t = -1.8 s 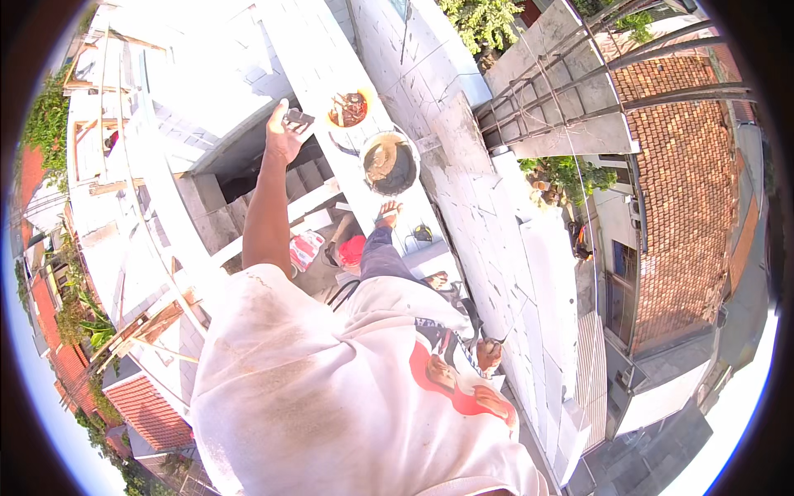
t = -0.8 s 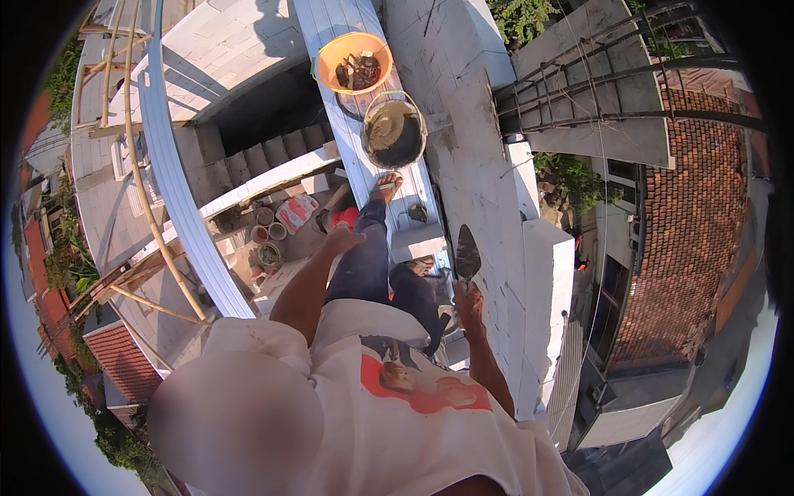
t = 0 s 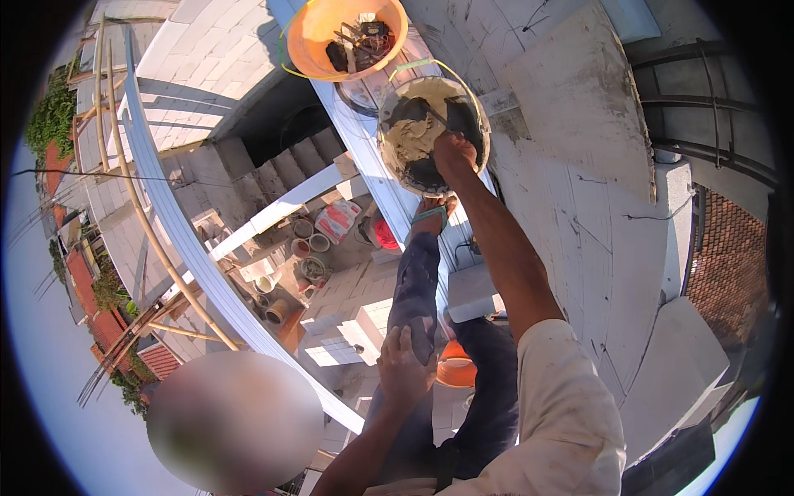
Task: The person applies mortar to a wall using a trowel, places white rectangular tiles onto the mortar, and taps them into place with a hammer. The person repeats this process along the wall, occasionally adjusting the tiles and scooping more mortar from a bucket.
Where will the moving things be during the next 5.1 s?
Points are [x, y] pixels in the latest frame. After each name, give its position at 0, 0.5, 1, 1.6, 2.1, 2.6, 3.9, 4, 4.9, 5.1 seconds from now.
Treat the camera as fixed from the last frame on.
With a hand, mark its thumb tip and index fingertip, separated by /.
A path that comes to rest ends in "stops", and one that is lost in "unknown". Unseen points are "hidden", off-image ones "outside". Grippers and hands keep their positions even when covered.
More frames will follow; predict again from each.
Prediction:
pointed metal trowel: [434, 122] [435, 169] [477, 334] [601, 469] [607, 464] [626, 450] [434, 125] [415, 129] [589, 378] [609, 443]
left hand: [435, 356]/[406, 327] [433, 348]/[408, 320] [429, 329]/[412, 293] [463, 318]/[449, 308] [462, 328]/[446, 331] [443, 372]/[429, 361] [433, 351]/[411, 326] [432, 352]/[408, 329] [433, 333]/[423, 298] [429, 323]/[418, 308]
right hand: [447, 154]/[449, 152] [456, 199]/[464, 184] [487, 381]/[492, 355] [562, 485]/[567, 475] [585, 474]/[586, 472] [598, 462]/[600, 459] [456, 146]/[456, 145] [433, 163]/[438, 160] [559, 420]/[569, 404] [573, 465]/[580, 463]

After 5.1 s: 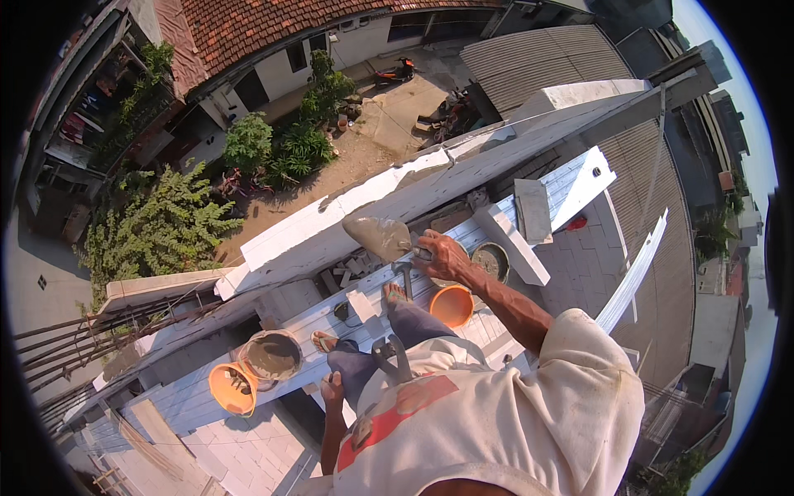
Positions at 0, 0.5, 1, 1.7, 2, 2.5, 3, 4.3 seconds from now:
pointed metal trowel: [382, 238] [518, 154] [529, 149] [563, 143] [528, 215] [390, 283] [295, 346] hidden
left hand: [339, 373]/[337, 376] [317, 355]/[320, 362] [317, 352]/[319, 360] [327, 359]/[329, 368] [348, 363]/[351, 368] [385, 359]/[364, 370] [384, 371]/[367, 389] [342, 342]/[330, 338]
right hand: [417, 261]/[419, 249] [536, 170]/[538, 169] [539, 153]/[542, 154] [575, 167]/[576, 165] [530, 234]/[537, 237] [419, 290]/[415, 279] [314, 355]/[307, 343] [396, 354]/[410, 357]

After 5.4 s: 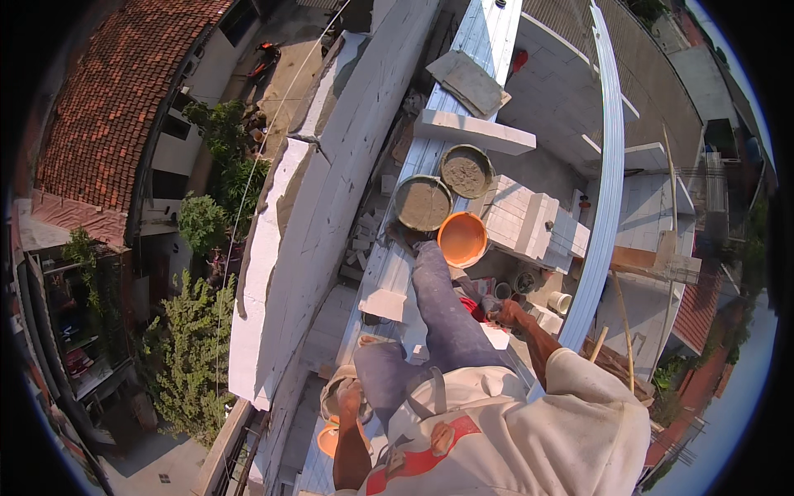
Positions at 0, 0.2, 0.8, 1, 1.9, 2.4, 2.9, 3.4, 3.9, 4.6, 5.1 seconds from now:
long white rectangular block: [475, 131] [475, 131] [470, 129] [469, 129] [429, 149] [433, 146] [454, 221] [201, 294] [166, 196] [259, 154] [266, 140]
left hand: [357, 382]/[359, 378] [376, 378]/[378, 381] [388, 382]/[380, 386] [391, 384]/[383, 389] [394, 352]/[381, 353] [388, 306]/[367, 298] [416, 329]/[375, 291] outside/[134, 457] [190, 385]/[115, 339] [250, 303]/[192, 266] [249, 293]/[194, 255]
right hand: [490, 315]/[495, 313] [487, 249]/[495, 240] [480, 128]/[476, 115] [479, 129]/[472, 117] [442, 145]/[431, 131] [431, 147]/[425, 140] [464, 222]/[438, 215] outside/[100, 110] [214, 108]/[125, 163] [310, 121]/[237, 136] [315, 113]/[244, 127]

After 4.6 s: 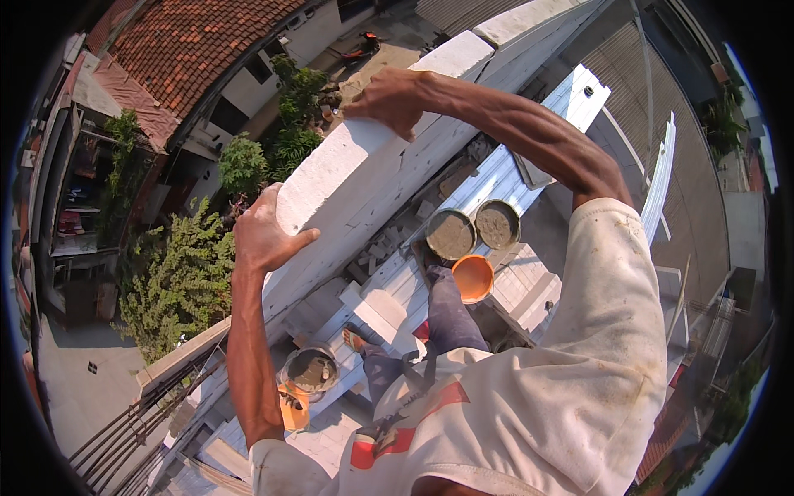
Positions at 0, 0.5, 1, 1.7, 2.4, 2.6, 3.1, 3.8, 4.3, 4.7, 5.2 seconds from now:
long white rectangular block: [366, 136] [374, 130] [372, 130] [372, 143] [379, 126] [323, 180] stops
claw hammer with wooden handle: hidden hidden hidden hidden hidden hidden [418, 261] [418, 261] [418, 261] [422, 258] [420, 283]
left hand: [314, 232]/[282, 185] [317, 226]/[288, 178] [318, 225]/[287, 177] [320, 223]/[287, 172] [322, 225]/[284, 158] [337, 213]/[305, 151] [376, 361]/[358, 340] [356, 380]/[345, 361] [354, 366]/[334, 344] [354, 358]/[337, 345] [370, 336]/[360, 317]
right hand: [415, 134]/[361, 116] [421, 130]/[368, 112] [422, 129]/[370, 110] [415, 116]/[359, 98] [425, 210]/[431, 149] [441, 318]/[457, 293] [445, 321]/[460, 315] [428, 370]/[444, 370] [420, 301]/[427, 301] [426, 281]/[429, 282] [418, 299]/[425, 296]

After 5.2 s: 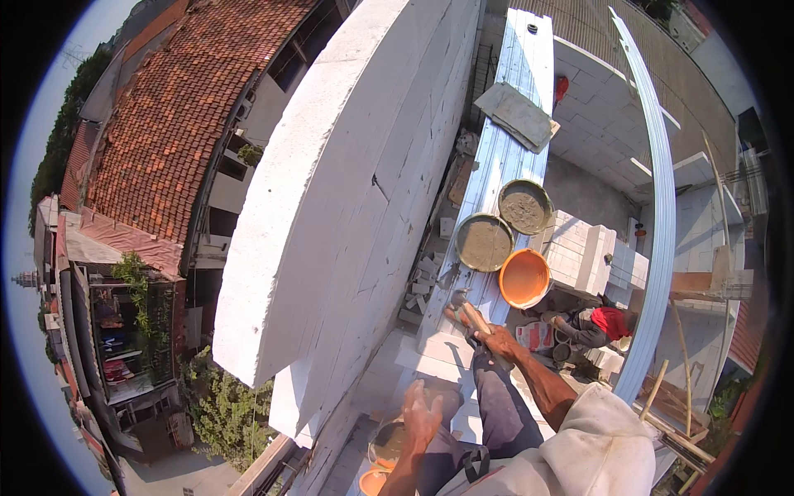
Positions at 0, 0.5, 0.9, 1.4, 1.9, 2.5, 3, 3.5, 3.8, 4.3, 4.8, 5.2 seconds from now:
long white rectangular block: [292, 211] [320, 158] [325, 156] [325, 155] [328, 158] [331, 177] [335, 188] [340, 185] [348, 163] [344, 171] [342, 208] [368, 187]
claw hammer with wooden handle: [470, 316] [464, 230] [431, 154] [423, 138] [428, 133] [448, 27] [412, 13] [182, 216] [205, 341] [242, 395] [181, 392] [358, 25]
left hand: [439, 398]/[419, 383] [326, 191]/[286, 122] [336, 194]/[296, 127] [337, 194]/[294, 128] [338, 194]/[294, 130] [343, 192]/[298, 130] [340, 176]/[301, 125] [315, 182]/[269, 167] [308, 182]/[266, 174] [311, 172]/[274, 171] [322, 168]/[273, 151] [324, 221]/[272, 184]
right hand: [476, 332]/[482, 325] [458, 246]/[474, 219] [420, 158]/[433, 155] [413, 141]/[433, 136] [420, 138]/[425, 132] [466, 76]/[477, 21] [456, 58]/[426, 4] [170, 227]/[130, 235] [185, 346]/[177, 366] [210, 375]/[219, 389] [122, 284]/[96, 316] [395, 81]/outside

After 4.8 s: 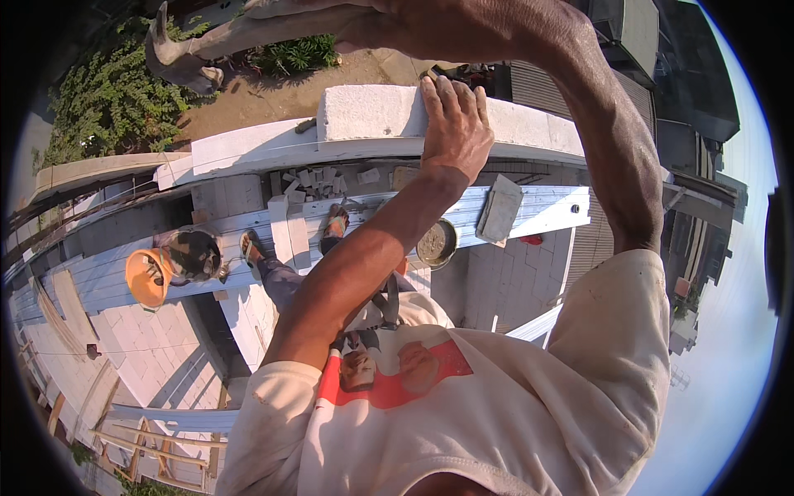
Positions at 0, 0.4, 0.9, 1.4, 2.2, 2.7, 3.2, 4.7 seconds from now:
long white rectangular block: [434, 119] [473, 140] [473, 125] [454, 124] [483, 123] [467, 129] [452, 128] [500, 131]
claw hammer with wooden handle: [254, 33] [613, 184] [605, 201] [578, 202] [265, 74] [325, 116] [638, 162] [390, 271]
left hand: [510, 149]/[520, 112] [465, 144]/[489, 102] [463, 142]/[488, 97] [493, 135]/[503, 101] [517, 143]/[520, 106] [499, 143]/[498, 121] [480, 145]/[498, 103] [218, 194]/[202, 178]
right hand: [500, 59]/outside [572, 214]/[618, 200] [566, 230]/[605, 220] [563, 237]/[587, 222] [346, 83]/[311, 70] [364, 102]/[334, 91] [591, 209]/[622, 189] [381, 293]/[391, 300]

